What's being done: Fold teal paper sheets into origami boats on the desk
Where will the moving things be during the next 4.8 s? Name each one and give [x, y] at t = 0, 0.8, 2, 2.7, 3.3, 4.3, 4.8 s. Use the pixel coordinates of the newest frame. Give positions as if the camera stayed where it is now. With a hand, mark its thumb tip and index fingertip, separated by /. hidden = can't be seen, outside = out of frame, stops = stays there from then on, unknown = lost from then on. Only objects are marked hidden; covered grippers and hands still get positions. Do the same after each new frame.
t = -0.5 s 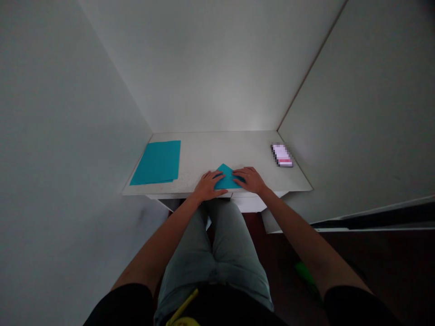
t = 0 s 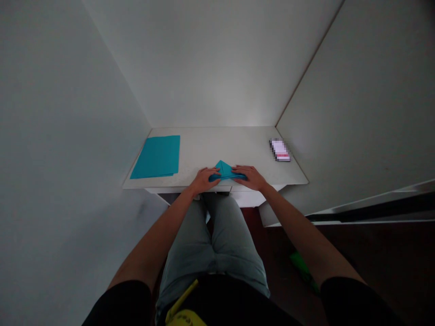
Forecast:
teal paper sheet: [224, 172] [226, 175] [223, 171] [226, 182] stops
left hand: [219, 180]/[221, 175] [215, 175]/[221, 171] [209, 169]/[204, 158] [207, 188]/[211, 177] [206, 184]/[209, 181] [210, 178]/[207, 174] [208, 183]/[212, 179]
right hand: [234, 179]/[230, 172] [238, 173]/[232, 163] [237, 167]/[238, 159] [243, 189]/[236, 178] [241, 180]/[236, 176] [242, 176]/[240, 169] [243, 184]/[237, 178]

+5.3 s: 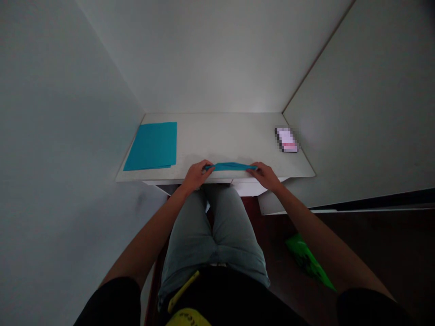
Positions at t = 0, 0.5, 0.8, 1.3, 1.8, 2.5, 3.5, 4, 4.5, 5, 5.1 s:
teal paper sheet: [230, 167] [228, 151] [227, 151] [230, 155] [229, 155] [230, 153] [224, 158] [226, 161] [226, 162] [230, 160] [230, 157]
left hand: [214, 168]/[213, 167] [215, 158]/[214, 155] [216, 157]/[214, 154] [214, 156]/[211, 158] [216, 159]/[214, 161] [215, 158]/[213, 160] [213, 159]/[217, 156] [217, 158]/[218, 155] [224, 171]/[225, 158] [220, 166]/[222, 163] [220, 160]/[221, 154]
right hand: [247, 170]/[246, 168] [244, 156]/[242, 152] [241, 156]/[242, 151] [239, 156]/[241, 155] [232, 153]/[232, 147] [233, 154]/[236, 143] [236, 161]/[231, 159] [236, 159]/[234, 156] [230, 169]/[228, 159] [237, 165]/[235, 161] [237, 160]/[236, 154]

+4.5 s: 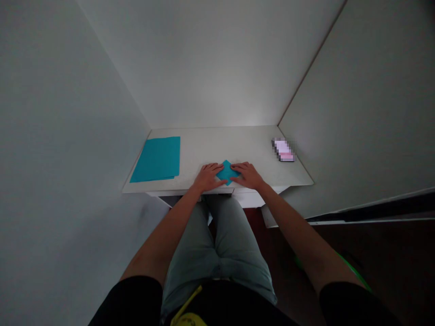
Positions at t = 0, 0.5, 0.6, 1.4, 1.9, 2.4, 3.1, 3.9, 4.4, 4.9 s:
teal paper sheet: [227, 172] [231, 170] [231, 167] [231, 162] [230, 167] [229, 166] [227, 168] [229, 160] [227, 162] [225, 164]
left hand: [225, 181]/[226, 168] [222, 176]/[223, 173] [221, 170]/[222, 164] [227, 168]/[226, 167] [230, 172]/[228, 172] [227, 168]/[226, 163] [224, 168]/[222, 161] [216, 159]/[217, 162] [223, 163]/[218, 162] [207, 155]/[213, 168]
right hand: [231, 179]/[229, 169] [237, 174]/[236, 171] [237, 170]/[237, 164] [230, 164]/[235, 161] [229, 166]/[228, 160] [231, 164]/[229, 159] [231, 166]/[231, 163] [239, 158]/[242, 163] [238, 160]/[241, 162] [240, 158]/[240, 169]

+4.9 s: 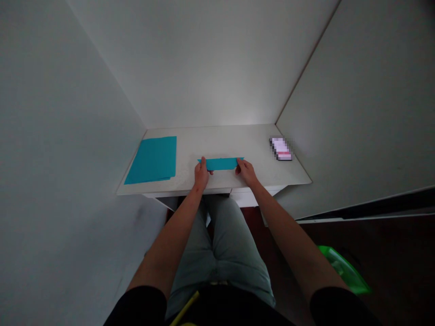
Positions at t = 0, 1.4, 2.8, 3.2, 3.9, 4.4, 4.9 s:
teal paper sheet: [222, 164] [259, 135] [267, 130] stops
teal paper sheet: [153, 159] [153, 159] [153, 159] [153, 159] [157, 158] [215, 164] [215, 166]
left hand: [204, 156]/[210, 168] [206, 157]/[214, 163] [213, 159]/[217, 164] [189, 167]/[184, 162] [169, 167]/[173, 162] [223, 182]/[223, 173] [207, 174]/[196, 161]
right hand: [238, 157]/[238, 169] [263, 146]/[260, 147] [250, 150]/[257, 144] [228, 164]/[231, 157] [226, 165]/[229, 156] [229, 178]/[220, 174] [229, 169]/[233, 153]

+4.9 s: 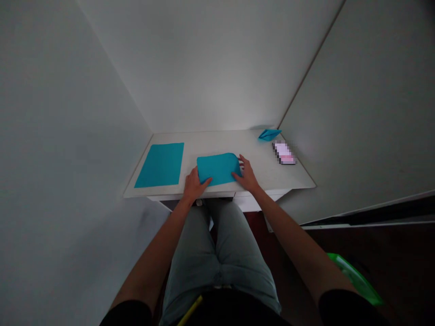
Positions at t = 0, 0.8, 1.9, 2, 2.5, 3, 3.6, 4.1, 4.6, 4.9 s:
teal paper sheet: [219, 169] [221, 177] [225, 179] [224, 183] [225, 181] [226, 181] [222, 180] [224, 179] [228, 176] [224, 177]
left hand: [210, 177]/[200, 165] [214, 193]/[213, 175] [213, 178]/[215, 169] [216, 183]/[220, 173] [219, 189]/[221, 178] [217, 188]/[220, 179] [213, 180]/[218, 176] [216, 194]/[221, 182] [212, 173]/[212, 172] [209, 176]/[208, 167]
right hand: [232, 172]/[236, 157] [233, 192]/[230, 177] [235, 176]/[233, 169] [231, 185]/[228, 174] [229, 193]/[226, 174] [232, 182]/[227, 176] [229, 187]/[225, 178] [230, 195]/[230, 178] [243, 172]/[243, 170] [240, 172]/[241, 163]

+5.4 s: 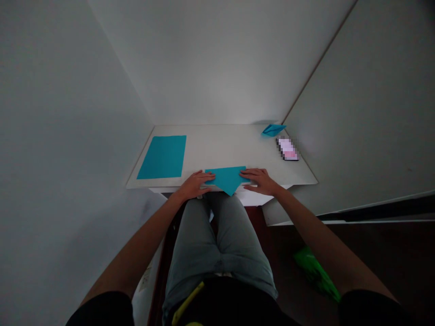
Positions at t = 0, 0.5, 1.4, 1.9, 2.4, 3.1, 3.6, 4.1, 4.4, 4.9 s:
teal paper sheet: [228, 178] [229, 180] [228, 181] [229, 181] [228, 186] [227, 161] stops
left hand: [211, 188]/[216, 179] [214, 180]/[214, 173] [213, 181]/[210, 171] [213, 180]/[212, 177] [212, 188]/[214, 184] [213, 169]/[208, 163] [213, 167]/[210, 166] [211, 165]/[207, 162] [211, 166]/[208, 164] [213, 167]/[211, 166]
right hand: [244, 185]/[238, 175] [243, 179]/[240, 175] [241, 180]/[238, 170] [241, 179]/[238, 172] [243, 187]/[241, 182] [240, 166]/[242, 161] [242, 165]/[245, 161] [242, 165]/[246, 163] [241, 166]/[242, 164] [240, 167]/[241, 160]

